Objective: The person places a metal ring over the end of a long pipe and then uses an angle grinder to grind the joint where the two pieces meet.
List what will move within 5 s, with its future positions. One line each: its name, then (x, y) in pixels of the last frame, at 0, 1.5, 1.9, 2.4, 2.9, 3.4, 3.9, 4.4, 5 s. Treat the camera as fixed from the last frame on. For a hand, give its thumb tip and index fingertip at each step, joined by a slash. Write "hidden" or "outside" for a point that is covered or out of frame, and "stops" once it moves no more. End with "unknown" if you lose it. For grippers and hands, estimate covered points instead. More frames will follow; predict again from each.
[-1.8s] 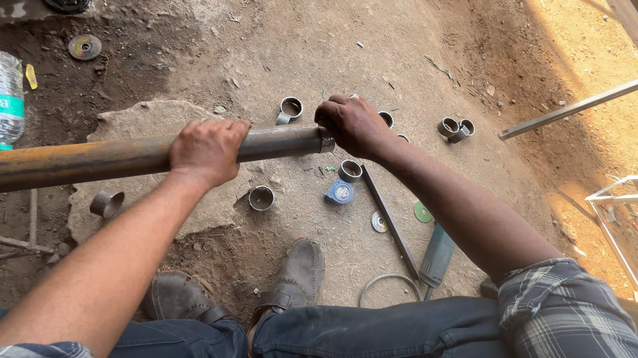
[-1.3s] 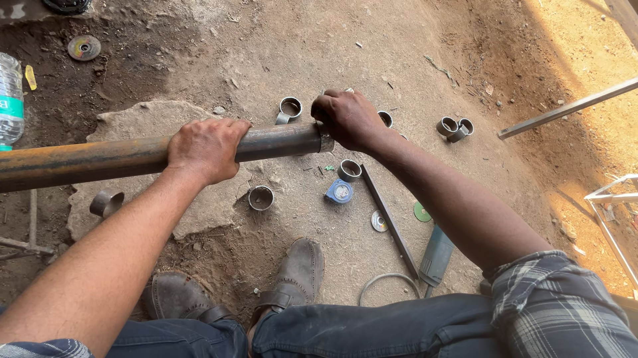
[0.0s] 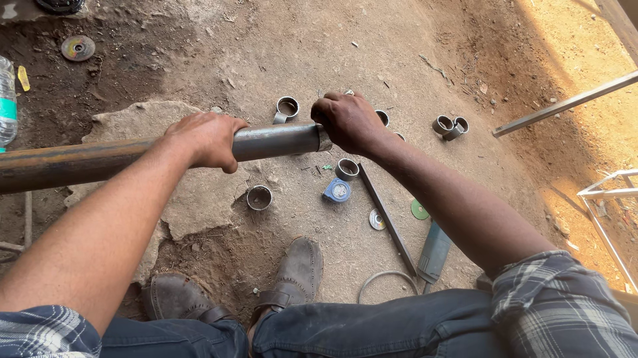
left hand: (230, 171)/(246, 135) (234, 161)/(241, 123) (220, 140)/(230, 124) (222, 164)/(230, 139) (222, 165)/(230, 138) (226, 171)/(236, 138) (225, 170)/(235, 137) (224, 169)/(239, 140) (229, 141)/(234, 131)

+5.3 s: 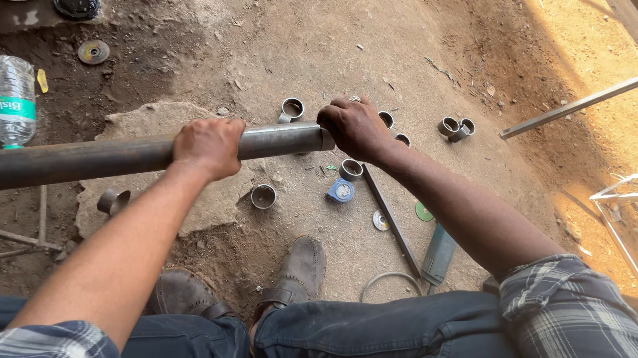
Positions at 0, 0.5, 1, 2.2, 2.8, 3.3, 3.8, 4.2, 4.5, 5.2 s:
long rusty steel pipe: (158, 153) (159, 155) (157, 157) (158, 154) (160, 157) (151, 154) (148, 154) (145, 153) (139, 153) (112, 165)
white chalk piece: hidden hidden hidden hidden (322, 123) hidden hidden hidden hidden (249, 207)
left hand: (222, 154)/(232, 144) (230, 163)/(238, 141) (234, 172)/(243, 143) (232, 169)/(235, 141) (250, 171)/(248, 135) (222, 157)/(227, 143) (228, 170)/(230, 141) (230, 169)/(233, 140) (242, 168)/(244, 119) (243, 220)/(239, 201)
right hand: (326, 124)/(322, 121) (322, 118)/(318, 114) (323, 127)/(321, 125) (323, 126)/(321, 123) (319, 117)/(318, 114) (319, 122)/(316, 121) (318, 132)/(317, 130) (312, 111)/(309, 111) (311, 111)/(307, 109) (252, 193)/(258, 204)

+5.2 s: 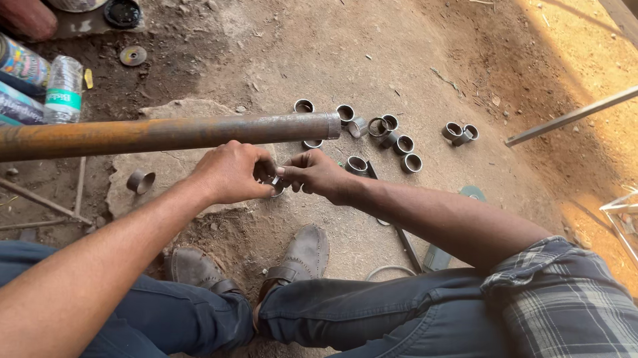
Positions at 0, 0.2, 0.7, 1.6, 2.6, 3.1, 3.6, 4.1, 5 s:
long rusty steel pipe: (164, 134) (164, 134) (149, 141) (78, 132) (204, 129) (209, 132) (195, 134) (192, 137) (187, 135)
short metal ring: (334, 125) (334, 125) (353, 128) (348, 120) (347, 125) (339, 128) (338, 129) (346, 131) (357, 210)
white chalk piece: (276, 181) (281, 183) (263, 186) (243, 200) (220, 178) (218, 177) stops
left hand: (271, 193)/(267, 178) (276, 186)/(271, 179) (257, 194)/(248, 185) (238, 207)/(232, 195) (207, 182)/(210, 178) (264, 163)/(263, 113) (212, 154)/(219, 118) (209, 154)/(219, 122) (204, 147)/(217, 117)
right hand: (278, 172)/(282, 184) (279, 176)/(283, 188) (342, 126)/(339, 111) (339, 145)/(338, 103) (340, 146)/(335, 106) (337, 151)/(338, 114) (340, 142)/(340, 116) (345, 146)/(341, 117) (363, 230)/(363, 214)

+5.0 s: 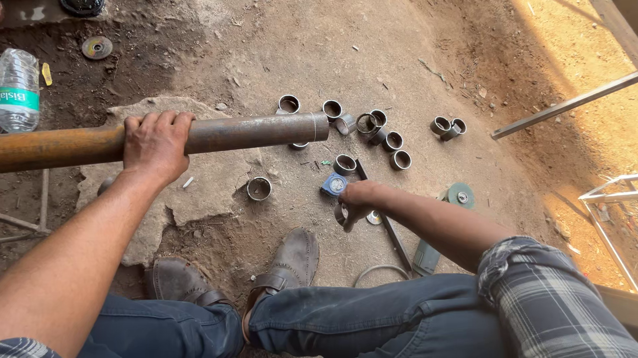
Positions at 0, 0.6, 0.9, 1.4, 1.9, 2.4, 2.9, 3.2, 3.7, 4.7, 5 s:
long rusty steel pipe: (155, 140) (164, 141) (164, 137) (156, 139) (140, 146) (136, 143) (136, 143) (136, 143) (136, 143) (145, 132) (153, 131)
left hand: (175, 153)/(189, 119) (176, 156)/(190, 121) (184, 155)/(194, 116) (194, 162)/(194, 106) (242, 162)/(262, 110) (24, 182)/(21, 160) (25, 193)/(15, 186) (25, 205)/(15, 193) (63, 196)/(52, 172) (182, 151)/(199, 106) (168, 140)/(172, 118)
right hand: (347, 233)/(348, 215) (357, 204)/(363, 188) (349, 206)/(346, 188) (367, 220)/(365, 200) (315, 218)/(313, 196) (319, 234)/(336, 228) (293, 265)/(300, 264) (285, 274)/(296, 260) (410, 109)/(408, 103) (341, 187)/(330, 166) (357, 173)/(350, 152)

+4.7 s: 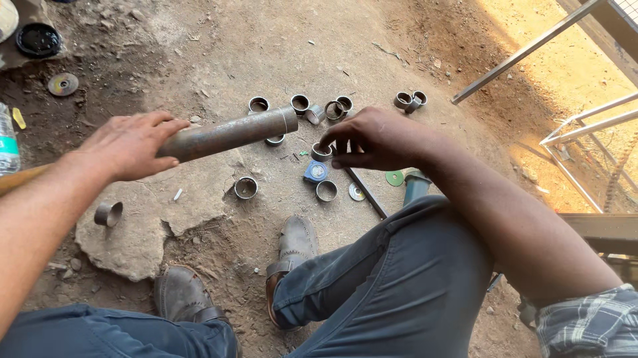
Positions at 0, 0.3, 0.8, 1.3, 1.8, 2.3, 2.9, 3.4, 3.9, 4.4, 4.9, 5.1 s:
long rusty steel pipe: (145, 153) (151, 152) (161, 147) (190, 137) (202, 140) (203, 136) (173, 147) (182, 146) (146, 172) stops
angle grinder with green disc: (417, 189) (417, 189) (417, 189) (417, 189) (423, 191) (423, 186) (429, 174) (486, 126) (419, 78) (372, 124) stops
left hand: (181, 165)/(189, 121) (165, 159)/(165, 139) (186, 155)/(181, 136) (187, 157)/(178, 134) (192, 160)/(187, 135) (193, 160)/(195, 134) (200, 128)/(191, 136) (257, 134)/(269, 102) (419, 143)/(384, 112) (383, 161)/(361, 134) (382, 164)/(356, 134) (380, 165)/(357, 138)
right hand: (333, 165)/(320, 150) (345, 152)/(334, 135) (376, 150)/(372, 134) (482, 132)/(480, 131) (413, 200)/(432, 211) (409, 204)/(427, 205) (423, 199)/(440, 193) (476, 111)/(466, 103) (406, 60)/(411, 52) (388, 101)/(362, 108) (394, 100)/(362, 108) (395, 98)/(362, 109)

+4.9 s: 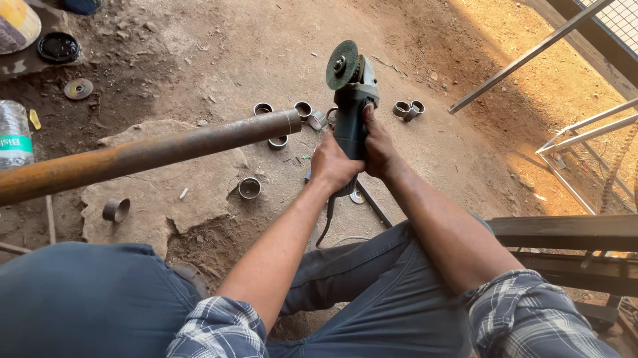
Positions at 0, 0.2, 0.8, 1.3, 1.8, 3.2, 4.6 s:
long rusty steel pipe: (146, 153) (146, 153) (146, 153) (146, 153) (146, 153) (119, 161) (117, 160)
angle grinder with green disc: (351, 123) (349, 124) (340, 144) (342, 153) (338, 166) (330, 159) (332, 159)
left hand: (361, 167)/(337, 139) (360, 168)/(338, 143) (361, 178)/(331, 155) (366, 181)/(331, 157) (288, 218)/(279, 188) (192, 151)/(195, 134) (195, 154)/(198, 133)
right hand: (372, 106)/(343, 115) (372, 105)/(343, 116) (324, 132)/(332, 129) (324, 143)/(328, 141) (322, 152)/(326, 149) stops

